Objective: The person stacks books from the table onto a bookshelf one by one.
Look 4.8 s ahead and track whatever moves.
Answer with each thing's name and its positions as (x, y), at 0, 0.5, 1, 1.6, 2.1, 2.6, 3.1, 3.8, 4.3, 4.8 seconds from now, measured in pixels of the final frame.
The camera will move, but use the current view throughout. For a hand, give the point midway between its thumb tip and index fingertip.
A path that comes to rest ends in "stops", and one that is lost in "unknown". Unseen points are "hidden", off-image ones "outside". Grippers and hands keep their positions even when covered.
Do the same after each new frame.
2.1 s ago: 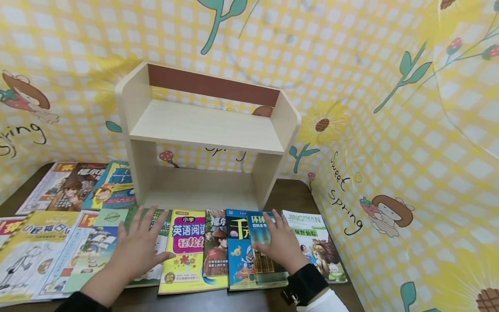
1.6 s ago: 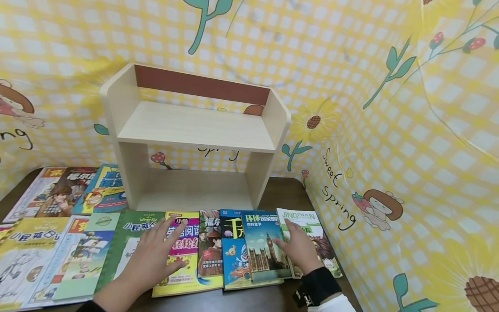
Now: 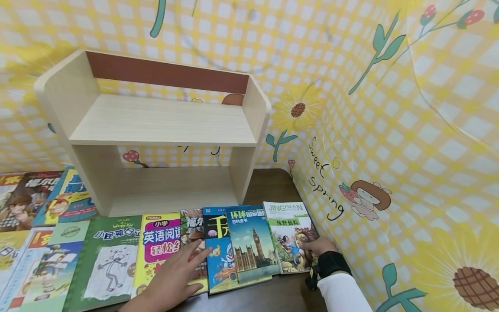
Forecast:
white and green storybook with lion cover: hidden hidden (298, 238) (289, 240) (245, 255) (220, 259) (209, 260) (197, 239) (185, 214) (176, 188)
left hand: (202, 264) (198, 265) (197, 264) (193, 262) (184, 256) (170, 253) (166, 258) (150, 244) (136, 230) (122, 209)

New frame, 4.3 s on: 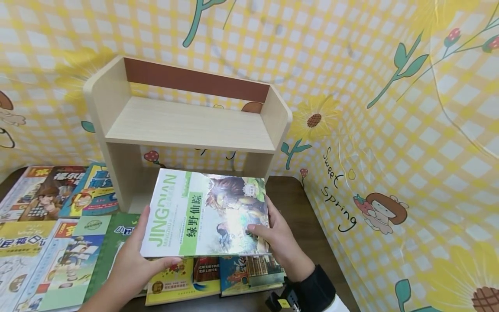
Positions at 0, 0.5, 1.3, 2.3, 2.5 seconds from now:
white and green storybook with lion cover: (207, 213) (203, 188) (201, 155) (200, 135) hidden
left hand: (159, 226) (149, 205) (153, 163) (165, 146) unknown
right hand: (250, 207) (247, 201) (240, 167) (231, 147) unknown

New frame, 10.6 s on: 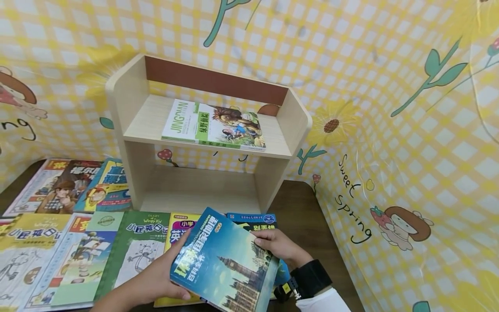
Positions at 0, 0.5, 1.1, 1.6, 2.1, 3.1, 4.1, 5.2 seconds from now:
teal geography book with Big Ben cover: (226, 263) (223, 263) (221, 249) (216, 233) (209, 226) (206, 216) (209, 210) (208, 202)
left hand: (185, 254) (183, 256) (181, 246) (173, 238) (168, 233) (171, 221) (179, 213) (175, 207)
right hand: (245, 235) (243, 231) (251, 219) (251, 220) (241, 229) (232, 222) (230, 215) (226, 210)

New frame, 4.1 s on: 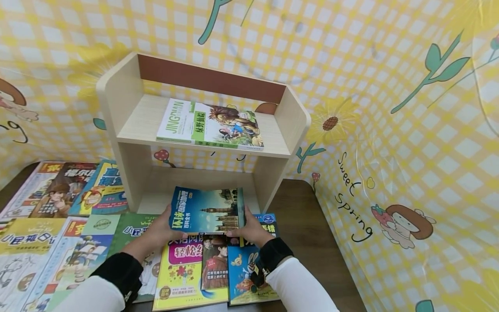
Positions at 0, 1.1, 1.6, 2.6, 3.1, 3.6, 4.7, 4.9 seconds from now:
teal geography book with Big Ben cover: (207, 211) (206, 203) (205, 197) (205, 192) stops
blue book with cartoon rabbit cover: (245, 263) (245, 263) (245, 263) (245, 263) (245, 263) (245, 263) (245, 263) (263, 260)
left hand: (177, 215) (173, 209) (171, 205) (171, 201) (170, 200) (170, 199) (173, 230) (178, 242)
right hand: (229, 216) (224, 210) (223, 208) (222, 204) (222, 202) (222, 201) (269, 246) (268, 253)

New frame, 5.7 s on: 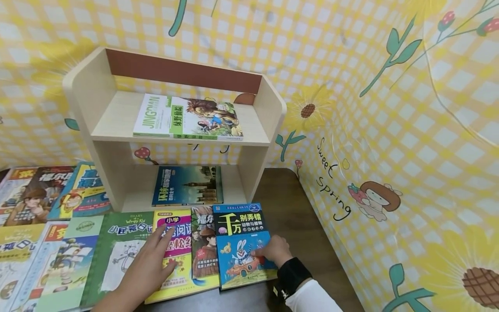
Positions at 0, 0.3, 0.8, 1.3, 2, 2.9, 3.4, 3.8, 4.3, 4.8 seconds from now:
blue book with cartoon rabbit cover: (245, 245) (245, 247) (245, 244) (243, 243) (217, 248) (209, 250) (204, 254) (199, 246) (192, 222) (182, 214)
left hand: (171, 244) (174, 247) (178, 251) (183, 245) (178, 240) (173, 248) (169, 252) (165, 252) (157, 238) (146, 233)
right hand: (254, 247) (255, 248) (255, 243) (258, 236) (235, 233) (229, 225) (234, 221) (244, 201) (231, 209) (227, 220)

